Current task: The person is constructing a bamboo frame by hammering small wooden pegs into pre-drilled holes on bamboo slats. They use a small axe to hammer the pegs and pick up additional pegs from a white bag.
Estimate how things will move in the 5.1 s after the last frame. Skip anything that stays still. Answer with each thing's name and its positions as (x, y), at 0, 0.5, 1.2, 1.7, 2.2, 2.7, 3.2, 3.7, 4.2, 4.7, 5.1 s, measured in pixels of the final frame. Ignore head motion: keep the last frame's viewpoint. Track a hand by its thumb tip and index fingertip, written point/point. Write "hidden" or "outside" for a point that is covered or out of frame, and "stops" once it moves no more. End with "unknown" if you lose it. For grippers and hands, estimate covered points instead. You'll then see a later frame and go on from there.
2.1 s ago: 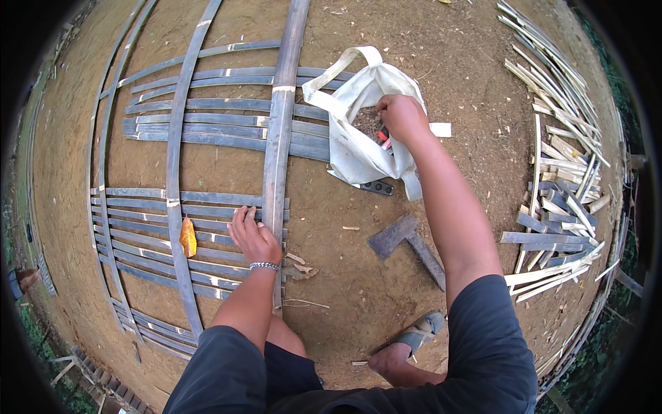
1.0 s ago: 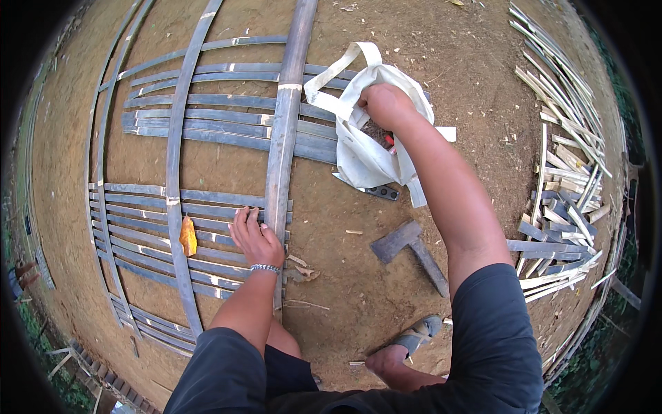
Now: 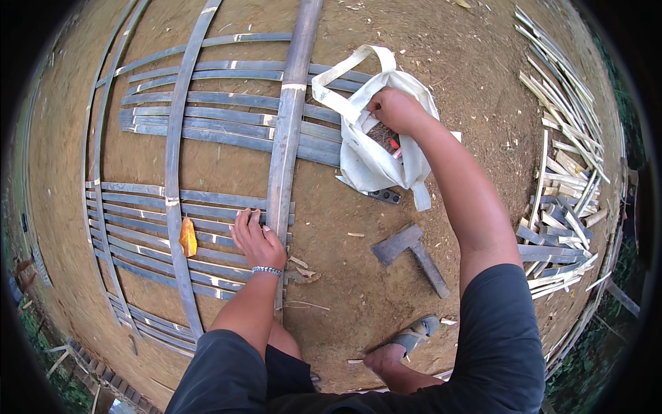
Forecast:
small thin nail-like peg: hidden hidden (401, 127) (343, 189) (289, 214) (286, 219) (304, 215) (301, 217) (302, 209) (286, 216) (284, 214)
left hand: (265, 228)/(257, 212) (267, 228)/(258, 211) (269, 224)/(259, 208) (272, 224)/(259, 207) (282, 232)/(266, 214) (287, 224)/(265, 214) (288, 229)/(265, 209) (290, 230)/(269, 209) (292, 225)/(270, 207) (286, 224)/(279, 213) (285, 220)/(281, 212)
right hand: (376, 116)/(371, 112) (381, 120)/(377, 116) (401, 134)/(406, 128) (347, 198)/(344, 180) (292, 214)/(292, 210) (289, 215)/(288, 211) (306, 216)/(309, 212) (304, 219)/(306, 214) (305, 215)/(307, 211) (290, 217)/(292, 214) (289, 217)/(290, 213)

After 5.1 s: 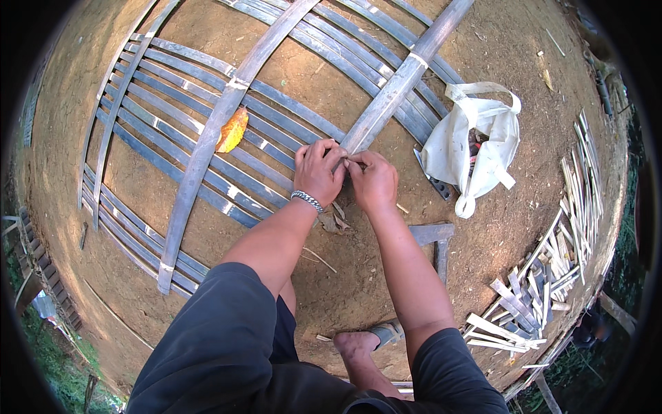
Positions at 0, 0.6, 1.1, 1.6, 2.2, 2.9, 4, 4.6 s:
small axe with dark handle: (440, 242) (440, 242) (440, 242) (440, 242) (440, 242) (440, 244) (372, 199) (396, 200)
right hand: (351, 163)/(352, 160) (361, 172)/(368, 159) (350, 168)/(354, 160) (349, 163)/(351, 161) (397, 232)/(403, 225) (432, 256)/(452, 251) (365, 217)/(377, 190) (382, 215)/(387, 199)

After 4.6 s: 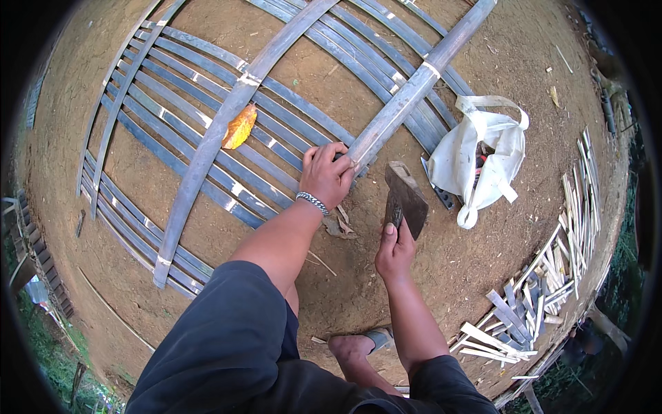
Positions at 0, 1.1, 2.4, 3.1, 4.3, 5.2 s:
small axe with dark handle: (401, 207) (374, 197) (411, 190) stops
left hand: (351, 169)/(348, 167) (360, 183)/(348, 150) (357, 175)/(348, 149) (302, 139)/(298, 138) (296, 135)/(294, 136) (296, 141)/(297, 138)
right hand: (386, 221)/(392, 205) (376, 221)/(386, 197) (407, 211)/(423, 194) (396, 208)/(421, 195) (392, 208)/(415, 195) (390, 206)/(413, 194)

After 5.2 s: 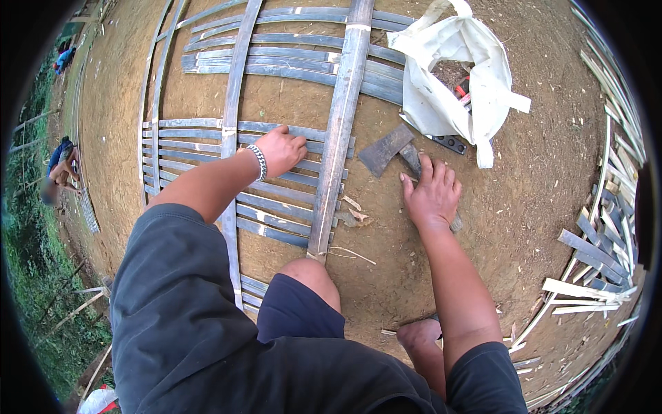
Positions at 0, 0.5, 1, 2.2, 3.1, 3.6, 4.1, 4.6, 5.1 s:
small thin nail-like peg: hidden hidden hidden hidden (306, 188) (315, 145) (322, 143) (327, 162) hidden
left hand: (291, 158)/(292, 155) (291, 153)/(293, 152) (299, 153)/(296, 155) (295, 155)/(292, 158) (299, 180)/(298, 179) (313, 150)/(314, 139) (322, 151)/(318, 136) (325, 165)/(330, 157) (323, 165)/(318, 147)
right hand: (406, 177)/(424, 155) (406, 178)/(423, 155) (407, 177)/(425, 156) (401, 176)/(423, 155) (405, 176)/(428, 155) (409, 175)/(434, 154) (414, 176)/(439, 155) stops

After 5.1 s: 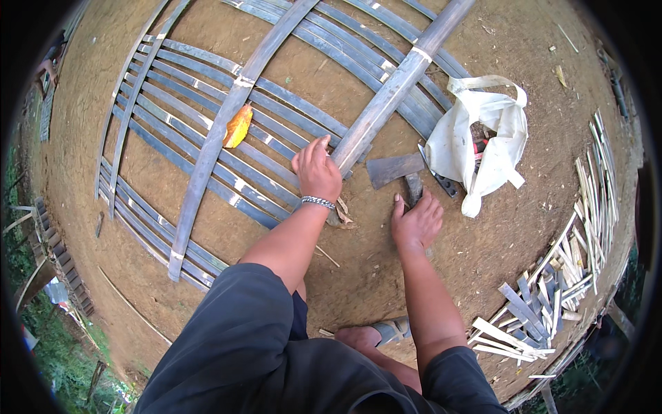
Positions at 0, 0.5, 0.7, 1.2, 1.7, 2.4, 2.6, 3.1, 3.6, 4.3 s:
small axe with dark handle: (408, 178) (406, 177) (407, 181) (407, 177) (408, 177) (407, 177) (408, 176) (412, 190) (375, 173) (379, 172)
left hand: (324, 156)/(327, 138) (327, 157)/(326, 137) (328, 157)/(328, 139) (335, 152)/(339, 143) (340, 151)/(342, 145) (341, 151)/(343, 149) (344, 152)/(346, 148) (348, 151)/(346, 147) (348, 153)/(345, 151) (328, 147)/(325, 131)
right hand: (399, 199)/(427, 190) (401, 225)/(425, 199) (405, 228)/(425, 204) (407, 217)/(427, 195) (407, 216)/(427, 193) (405, 214)/(426, 191) (407, 214)/(426, 191) (391, 227)/(406, 201) (373, 209)/(388, 176) (378, 209)/(391, 173)

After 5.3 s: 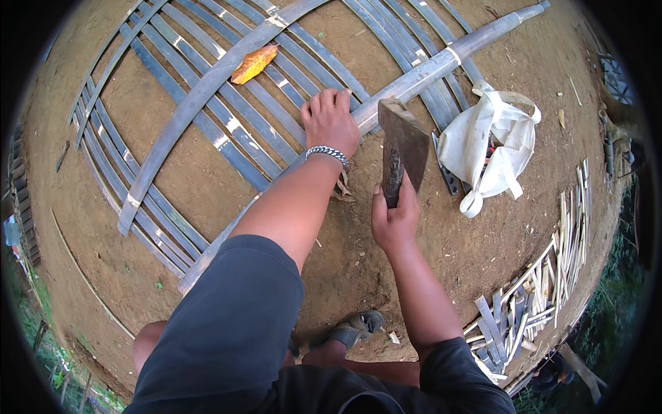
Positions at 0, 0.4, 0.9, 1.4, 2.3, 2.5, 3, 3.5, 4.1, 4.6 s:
small axe with dark handle: (399, 154) (450, 164) (421, 187) (421, 185) (421, 185) (421, 185) (422, 187) (392, 147) (392, 140) (400, 144)
small thin nail-like peg: hidden hidden hidden hidden (356, 112) (355, 113) (362, 116) (366, 120) stops
left hand: (344, 116)/(348, 97) (370, 134)/(378, 121) (379, 130)/(385, 124) (380, 126)/(384, 124) (355, 113)/(349, 110) (355, 114)/(350, 113) (362, 119)/(357, 115) (362, 124)/(361, 121) stops
right hand: (382, 190)/(404, 158) (429, 199)/(453, 175) (423, 222)/(435, 200) (421, 220)/(433, 196) (422, 221)/(435, 197) (422, 220)/(434, 197) (423, 220)/(438, 198) (387, 187)/(401, 160) (385, 181)/(400, 152) (387, 182)/(401, 153)

